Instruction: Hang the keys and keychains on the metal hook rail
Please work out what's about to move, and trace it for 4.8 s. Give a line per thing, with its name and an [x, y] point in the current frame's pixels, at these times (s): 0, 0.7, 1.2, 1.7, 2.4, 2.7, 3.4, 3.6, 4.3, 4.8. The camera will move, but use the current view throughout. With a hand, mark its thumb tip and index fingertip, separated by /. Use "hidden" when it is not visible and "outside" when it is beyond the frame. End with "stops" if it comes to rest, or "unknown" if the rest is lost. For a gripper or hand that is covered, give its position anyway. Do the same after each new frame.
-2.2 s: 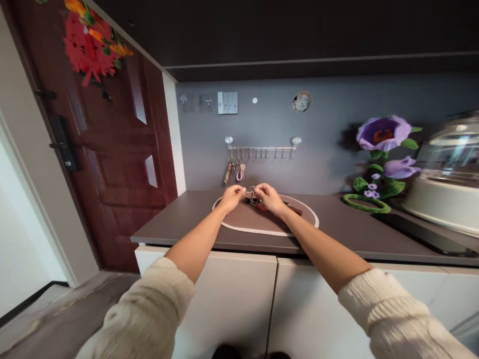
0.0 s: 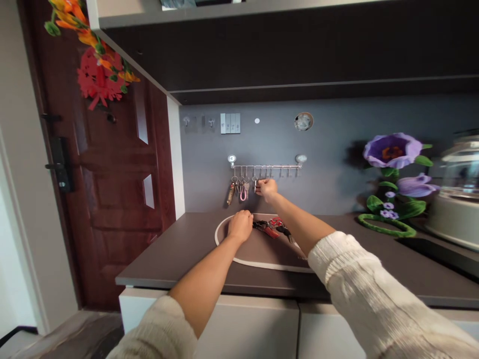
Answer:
black-headed key on a ring: hidden hidden hidden hidden [256, 220] [257, 216] [263, 215] [264, 214] [267, 182] [261, 181]
left hand: [251, 215]/[251, 219] [247, 218]/[249, 217] [252, 224]/[249, 225] [252, 220]/[252, 223] [252, 210]/[254, 213] [254, 207]/[255, 210] [258, 207]/[259, 209] [257, 205]/[259, 207] [256, 211]/[256, 215] [255, 211]/[255, 214]
right hand: [258, 181]/[258, 183] [267, 211]/[265, 213] [268, 217]/[264, 218] [266, 217]/[263, 217] [262, 214]/[260, 213] [261, 214]/[259, 213] [265, 209]/[265, 211] [267, 208]/[267, 210] [270, 179]/[269, 179] [264, 176]/[262, 176]

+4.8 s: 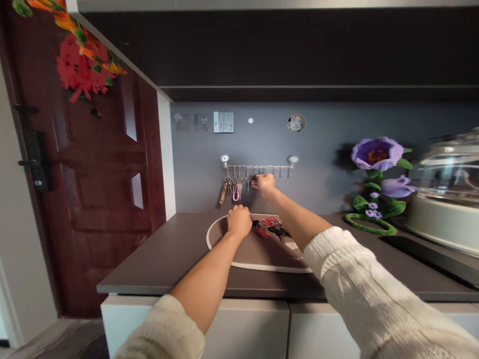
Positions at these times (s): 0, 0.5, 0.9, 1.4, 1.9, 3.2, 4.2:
left hand: [247, 212]/[247, 214] [246, 211]/[246, 214] [246, 211]/[245, 214] [249, 215]/[248, 217] [249, 223]/[250, 224] [247, 207]/[246, 209] [245, 203]/[245, 205]
right hand: [257, 176]/[255, 176] [256, 180]/[255, 180] [258, 181]/[257, 182] [264, 190]/[262, 191] [263, 211]/[261, 211] [259, 215]/[256, 213] [262, 206]/[258, 206]

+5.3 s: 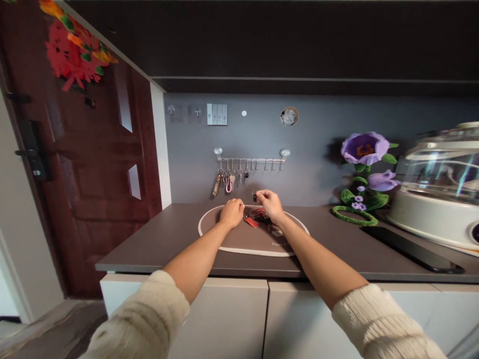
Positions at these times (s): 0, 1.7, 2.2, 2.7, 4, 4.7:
black-headed key on a ring: [255, 196] [253, 177] stops
left hand: [242, 205]/[243, 207] [243, 205]/[245, 208] [243, 205]/[245, 208] [245, 204]/[247, 207] [256, 219]/[253, 221] [250, 211]/[249, 215]
right hand: [257, 192]/[255, 195] [254, 170]/[253, 173] [255, 173]/[254, 175] [261, 180]/[259, 182] [261, 212]/[259, 211] [261, 213]/[258, 213]

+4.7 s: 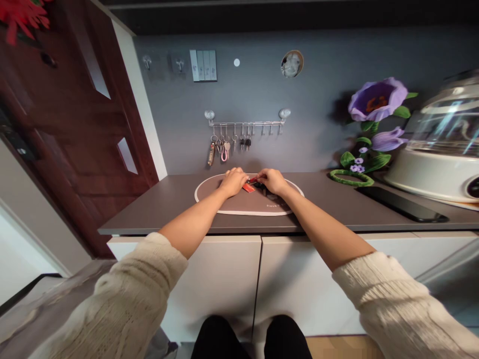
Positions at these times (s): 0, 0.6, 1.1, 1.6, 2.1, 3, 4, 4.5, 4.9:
silver keys with red strap: [252, 181] [249, 175] [250, 173] [251, 170] [249, 166] [260, 167] [261, 145] [258, 140] [256, 143]
left hand: [248, 177]/[247, 182] [240, 165]/[243, 172] [238, 164]/[241, 168] [240, 161]/[240, 164] [235, 160]/[235, 162] [247, 168]/[248, 171] [245, 168]/[246, 174] [242, 168]/[242, 176] [242, 169]/[242, 176]
right hand: [259, 179]/[256, 179] [259, 178]/[255, 178] [255, 180]/[254, 178] [251, 178]/[251, 179] [256, 170]/[254, 174] [267, 155]/[267, 157] [259, 136]/[260, 136] [256, 134]/[256, 132] [255, 134]/[254, 133]

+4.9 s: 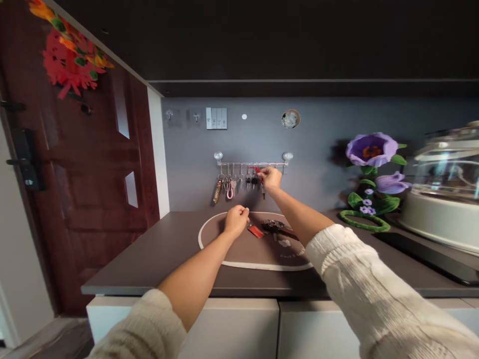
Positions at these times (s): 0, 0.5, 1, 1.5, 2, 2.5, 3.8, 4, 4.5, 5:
left hand: [248, 209]/[248, 217] [247, 209]/[247, 216] [247, 210]/[247, 215] [250, 212]/[251, 215] [255, 218]/[256, 218] [256, 220]/[257, 220] [257, 212]/[258, 215] [255, 211]/[257, 213] [255, 209]/[257, 212] [253, 207]/[255, 212]
right hand: [259, 174]/[258, 173] [259, 175]/[259, 173] [260, 181]/[259, 178] [264, 187]/[264, 183] [266, 218]/[267, 218] [267, 225]/[268, 226] [263, 210]/[263, 212] [263, 210]/[263, 208] stops

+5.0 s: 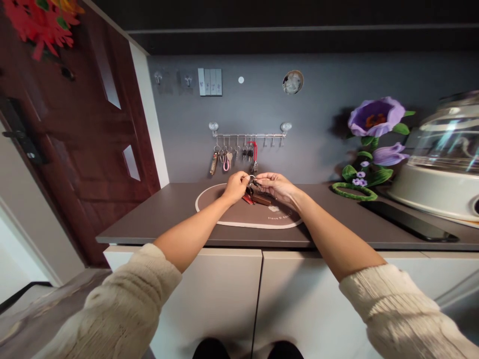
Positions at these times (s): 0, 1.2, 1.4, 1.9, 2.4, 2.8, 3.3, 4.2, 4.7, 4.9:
key bunch with brown leather fob: [257, 193] [265, 190] [264, 188] [272, 173] [269, 160] [268, 157] [267, 159] stops
left hand: [248, 177]/[250, 181] [258, 180]/[258, 181] [255, 179]/[257, 179] [249, 179]/[251, 182] [248, 180]/[250, 183] [248, 179]/[250, 183] [248, 180]/[250, 183] [250, 181]/[252, 184] [253, 185]/[255, 187] [254, 186]/[256, 187]
right hand: [258, 181]/[258, 177] [262, 173]/[262, 175] [264, 171]/[265, 174] [276, 152]/[276, 158] [274, 143]/[273, 145] [272, 143]/[270, 144] [273, 146]/[270, 146] [273, 155]/[271, 156] [266, 185]/[267, 186] [266, 192]/[266, 192]

